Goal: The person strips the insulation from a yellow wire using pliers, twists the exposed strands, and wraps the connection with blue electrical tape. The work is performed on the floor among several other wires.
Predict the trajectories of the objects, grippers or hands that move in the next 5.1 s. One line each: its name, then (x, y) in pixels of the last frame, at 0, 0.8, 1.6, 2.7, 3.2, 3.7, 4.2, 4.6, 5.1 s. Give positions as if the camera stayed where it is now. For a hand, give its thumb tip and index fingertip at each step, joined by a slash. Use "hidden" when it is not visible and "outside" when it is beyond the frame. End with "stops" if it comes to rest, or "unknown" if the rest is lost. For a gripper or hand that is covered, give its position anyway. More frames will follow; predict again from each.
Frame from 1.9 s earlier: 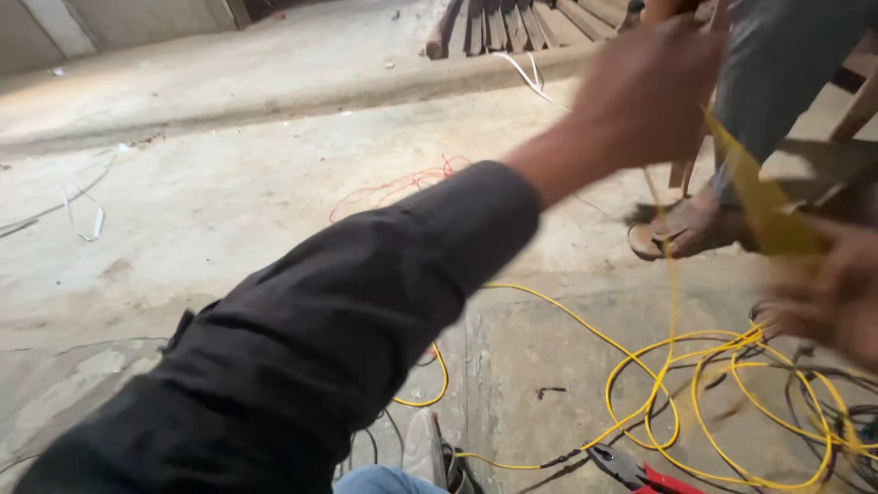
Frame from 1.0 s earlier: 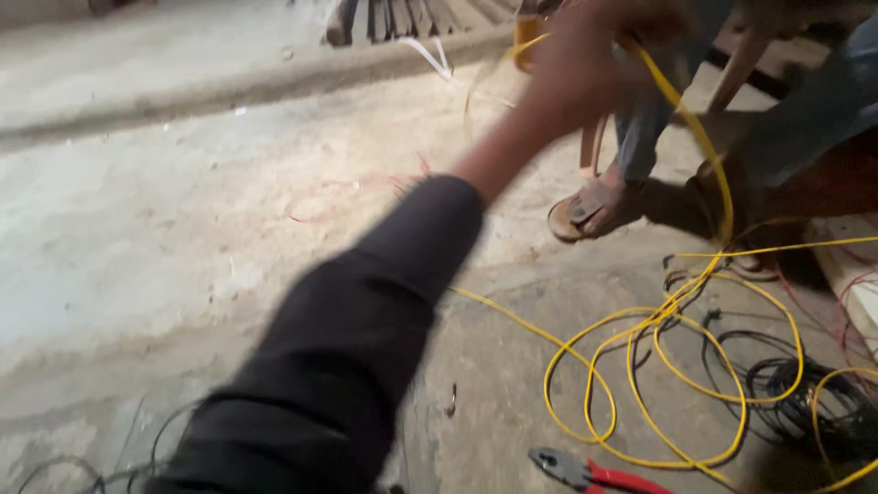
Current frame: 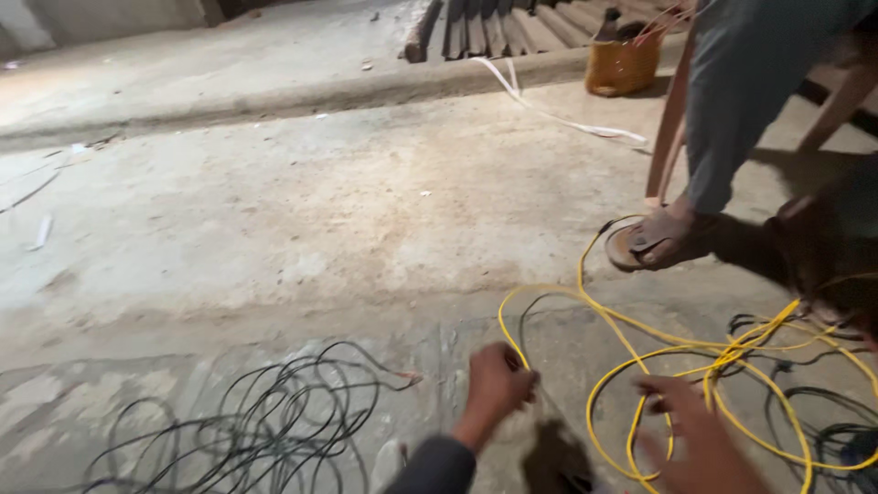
long yellow wire: (716, 360) (728, 361) (722, 360) (730, 364) (733, 372) (742, 366) stops
red-handled pliers: outside outside (591, 487) (619, 421) (631, 421) (638, 417) (643, 417) (641, 423) (653, 421)
left hand: (526, 373)/(518, 371) (613, 411)/(626, 391) (571, 360)/(564, 368) (559, 358)/(554, 365) (583, 371)/(578, 373) (602, 373)/(592, 377) (611, 380)/(597, 377) (609, 390)/(592, 385) (615, 381)/(600, 388)
right hand: (628, 428)/(627, 364) (585, 400)/(577, 411) (612, 475)/(614, 451) (613, 465)/(606, 427) (615, 463)/(618, 409) (610, 455)/(601, 406) (619, 471)/(602, 415) (622, 477)/(604, 437) (627, 471)/(617, 411)

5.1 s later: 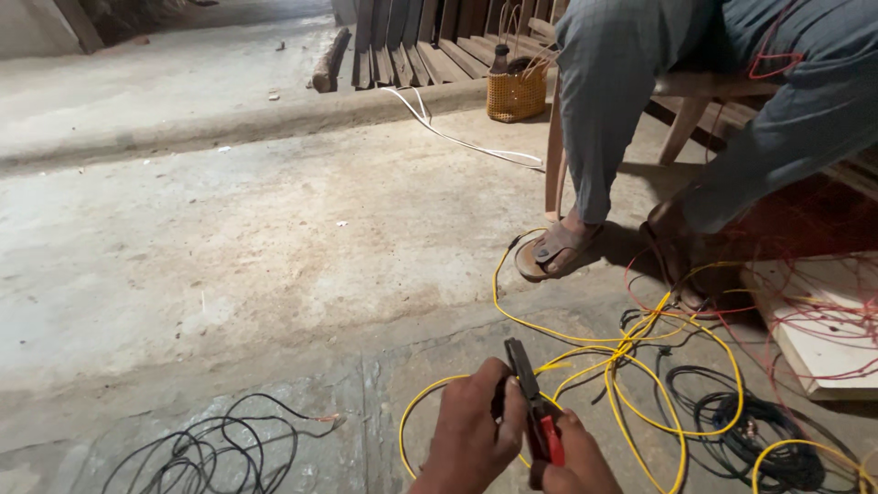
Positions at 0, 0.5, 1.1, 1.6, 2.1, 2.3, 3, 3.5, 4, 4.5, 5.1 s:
long yellow wire: (617, 355) (617, 355) (617, 356) (619, 355) (607, 366) (612, 358) (608, 362) (611, 354) (613, 353) (606, 358) (598, 358)
red-handled pliers: (539, 417) (547, 420) (546, 419) (551, 420) (528, 414) (551, 416) (586, 442) (588, 431) (587, 432) (566, 432) (562, 425)
left hand: (517, 385)/(506, 393) (519, 383)/(512, 399) (515, 393)/(506, 391) (518, 404)/(503, 411) (481, 360)/(477, 336) (526, 391)/(502, 403) (566, 402)/(521, 424) (569, 404)/(514, 422) (562, 395)/(521, 418) (465, 367)/(489, 400) (457, 365)/(486, 395)
right hand: (544, 468)/(531, 412) (548, 469)/(537, 431) (555, 478)/(532, 448) (559, 477)/(549, 447) (531, 459)/(523, 432) (551, 477)/(525, 406) (559, 433)/(544, 422) (569, 428)/(575, 421) (564, 417)/(566, 416) (554, 410)/(565, 422) (546, 397)/(527, 396)

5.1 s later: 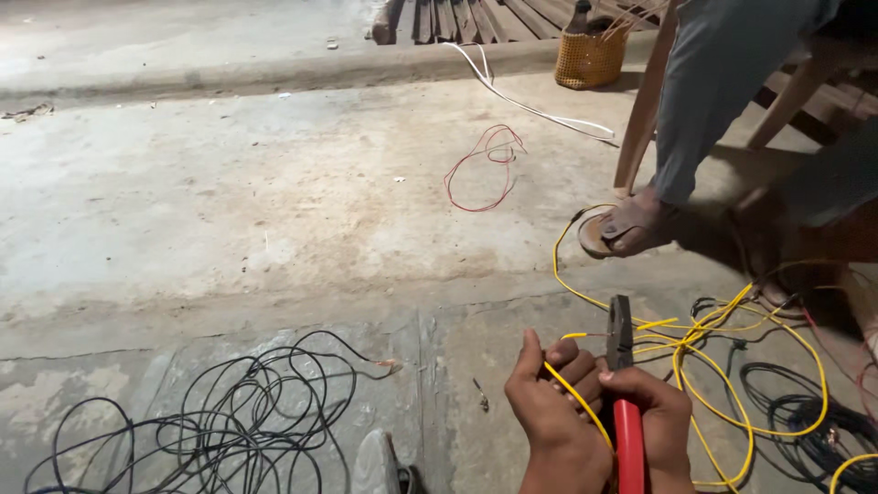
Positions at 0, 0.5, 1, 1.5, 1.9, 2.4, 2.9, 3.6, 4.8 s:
red-handled pliers: (626, 405) (612, 471) (614, 444) (636, 410) (588, 412) (591, 419) (638, 414) (632, 412) (598, 460)
left hand: (523, 332)/(554, 365) (466, 345)/(482, 378) (530, 350)/(552, 349) (540, 367)/(551, 333) (550, 367)/(551, 360) (553, 418)/(571, 402) (613, 399)/(564, 412) (544, 338)/(560, 368) (546, 400)/(558, 374)
right hand: (612, 375)/(590, 372) (599, 431)/(608, 458) (618, 448)/(623, 435) (619, 429)/(608, 428) (583, 447)/(570, 436) (588, 454)/(579, 438) (663, 454)/(612, 411) (627, 405)/(589, 378) (591, 457)/(584, 445)

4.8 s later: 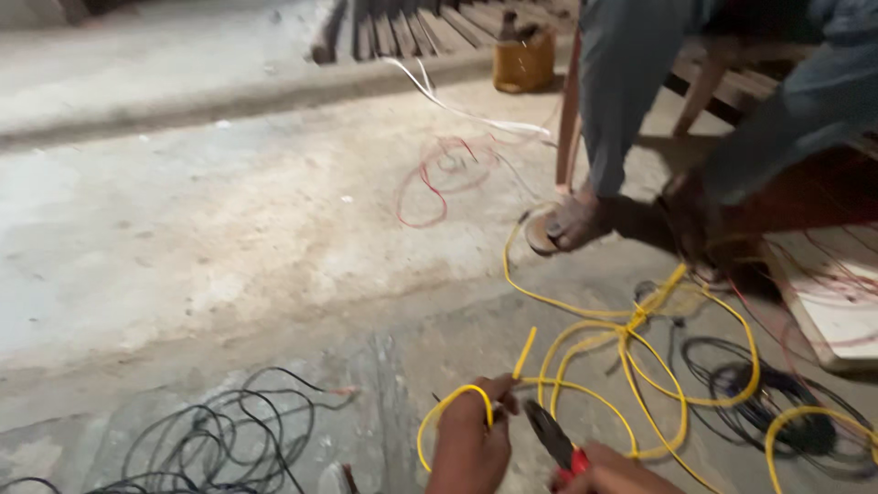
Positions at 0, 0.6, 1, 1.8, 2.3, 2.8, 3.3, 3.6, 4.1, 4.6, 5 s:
long yellow wire: (628, 329) (626, 337) (623, 359) (632, 342) stops
red-handled pliers: (565, 454) (570, 463) (617, 488) (598, 486) (573, 477) (580, 480) (581, 487) (580, 479) (578, 472) (603, 484) outside
left hand: (504, 405)/(513, 377) (515, 433)/(514, 419) (524, 384)/(533, 438) (505, 410)/(530, 421) (501, 424)/(495, 419) (520, 452)/(525, 443) (489, 409)/(501, 429) (507, 428)/(515, 428) (497, 427)/(508, 424) (516, 434)/(532, 438) (513, 440)/(525, 469)
right hand: (559, 452)/(552, 441) (550, 471)/(547, 447) (607, 480)/(586, 461) (578, 452)/(572, 468) outside/(534, 466) outside/(542, 472) (561, 482)/(543, 475) (570, 479)/(553, 476) (565, 466)/(560, 471) (585, 487)/(574, 485) (615, 491)/(589, 487)

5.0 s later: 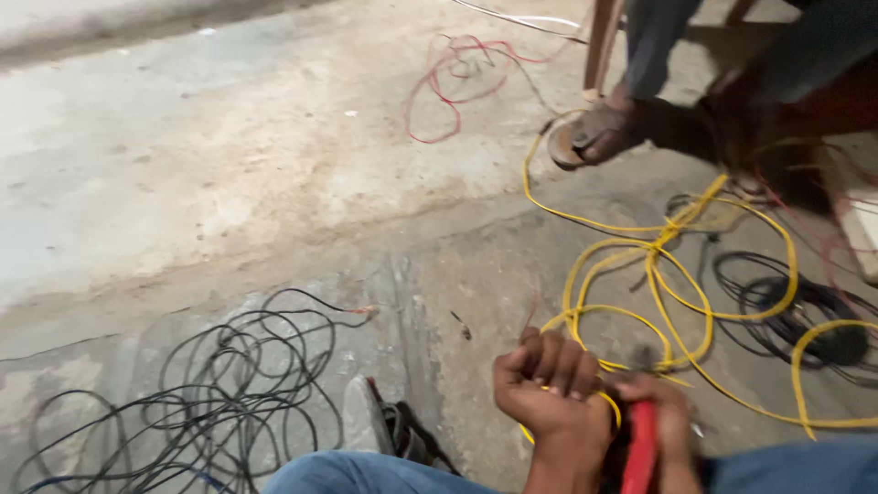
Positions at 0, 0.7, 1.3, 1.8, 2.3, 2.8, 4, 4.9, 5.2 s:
long yellow wire: (654, 248) (656, 245) (583, 254) (605, 242) (661, 241) (660, 240) (663, 237) stops
red-handled pliers: (639, 432) (637, 341) stops
loose tangled black wire: (219, 405) (219, 405) (219, 405) (201, 389) (278, 341) (268, 358) (249, 371) stops
left hand: (527, 348)/(538, 374) (536, 312)/(543, 309) (547, 348)/(543, 334) (350, 287)/(347, 289) (559, 286)/(564, 276) (563, 296)/(572, 276) (551, 303)/(549, 292) (529, 292)/(532, 281) (557, 279)/(545, 276)
right hand: (626, 392)/(600, 389) (584, 329)/(590, 317) (633, 241)/(614, 232) (637, 224)/(636, 208) (583, 294)/(578, 288) (582, 294)/(575, 300) (578, 270)/(588, 298) (574, 304)/(565, 306) (583, 290)/(580, 273)

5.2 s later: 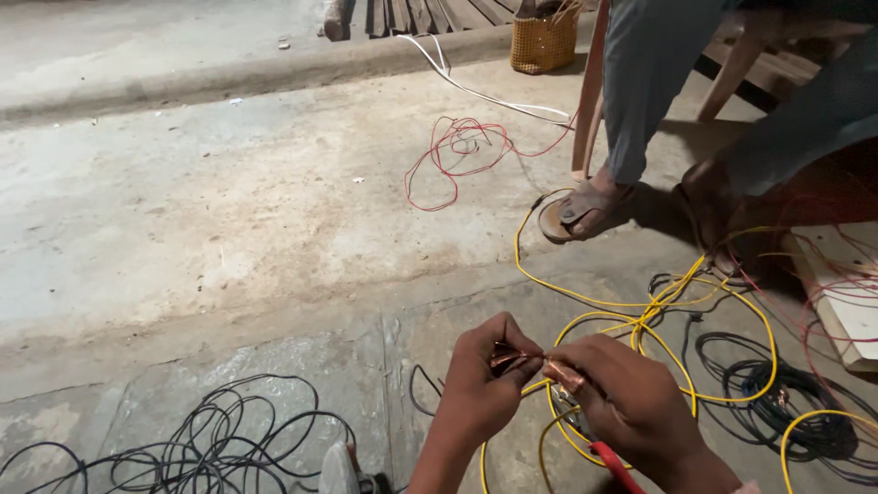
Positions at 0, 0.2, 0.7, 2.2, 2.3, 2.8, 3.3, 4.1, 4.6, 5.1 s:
loose tangled black wire: (219, 447) (216, 452) (213, 455) (213, 459) (217, 459) (206, 468) stops
left hand: (540, 360)/(528, 358) (517, 377)/(523, 364) (514, 367)/(519, 354) (525, 360)/(527, 350) (525, 369)/(527, 357) (531, 367)/(531, 354) (520, 360)/(521, 348) (523, 368)/(521, 351) (528, 362)/(525, 353) (532, 348)/(525, 340)
right hand: (564, 375)/(561, 357) (562, 362)/(566, 374) (554, 371)/(555, 352) (567, 365)/(569, 350) (565, 368)/(564, 355) (575, 378)/(568, 352) (578, 353)/(576, 362) (572, 384)/(555, 369) (573, 354)/(569, 362) (566, 356)/(577, 323)

